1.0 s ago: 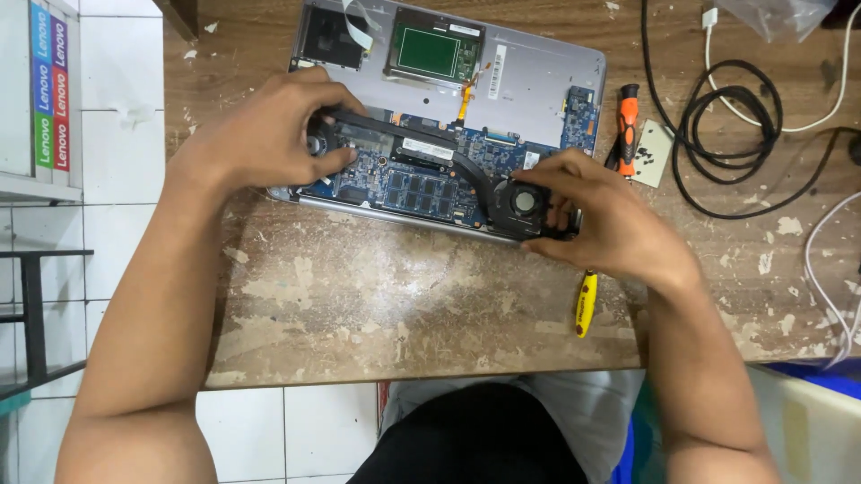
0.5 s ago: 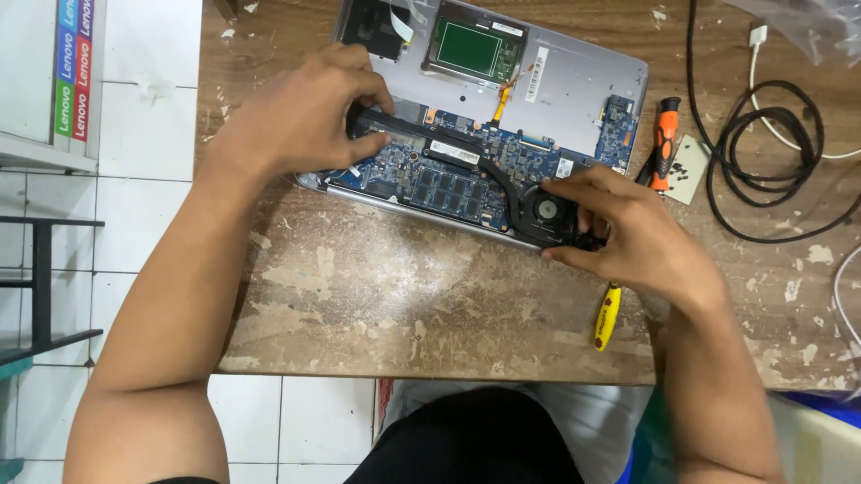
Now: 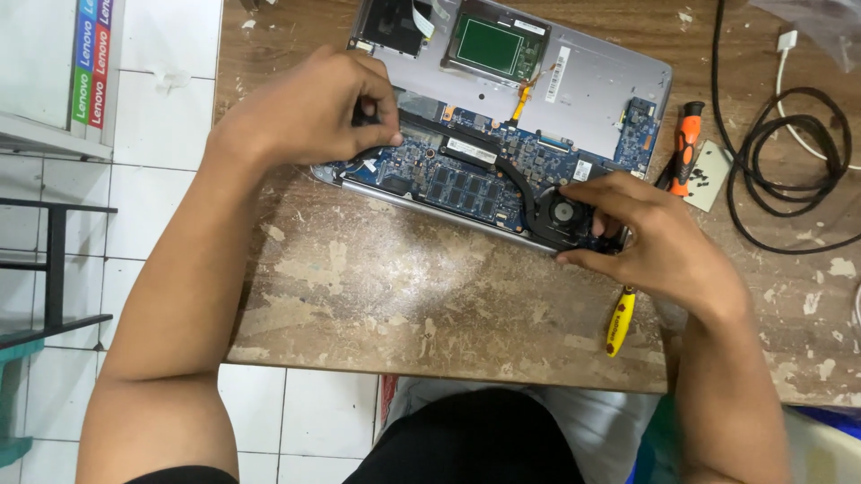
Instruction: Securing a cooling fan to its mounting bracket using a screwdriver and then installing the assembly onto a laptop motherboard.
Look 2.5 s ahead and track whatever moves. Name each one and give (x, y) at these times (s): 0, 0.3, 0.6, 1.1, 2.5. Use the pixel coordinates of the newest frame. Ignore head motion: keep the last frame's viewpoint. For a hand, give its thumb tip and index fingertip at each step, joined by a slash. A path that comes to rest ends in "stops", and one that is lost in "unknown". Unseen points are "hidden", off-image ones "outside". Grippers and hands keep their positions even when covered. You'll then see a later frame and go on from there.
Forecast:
black dual-fan heatsink assembly: (474, 151) (472, 154) (472, 152) (474, 153) (465, 191)
open silver laptop with blue motherboard: (494, 124) (494, 124) (494, 124) (494, 124) (472, 153)
left hand: (398, 147)/(389, 143) (397, 152)/(394, 152) (395, 158)/(395, 155) (410, 160)/(404, 152) (371, 168)/(369, 158)
right hand: (564, 265)/(557, 193) (568, 266)/(561, 196) (571, 266)/(566, 197) (574, 261)/(570, 195) (587, 256)/(564, 195)

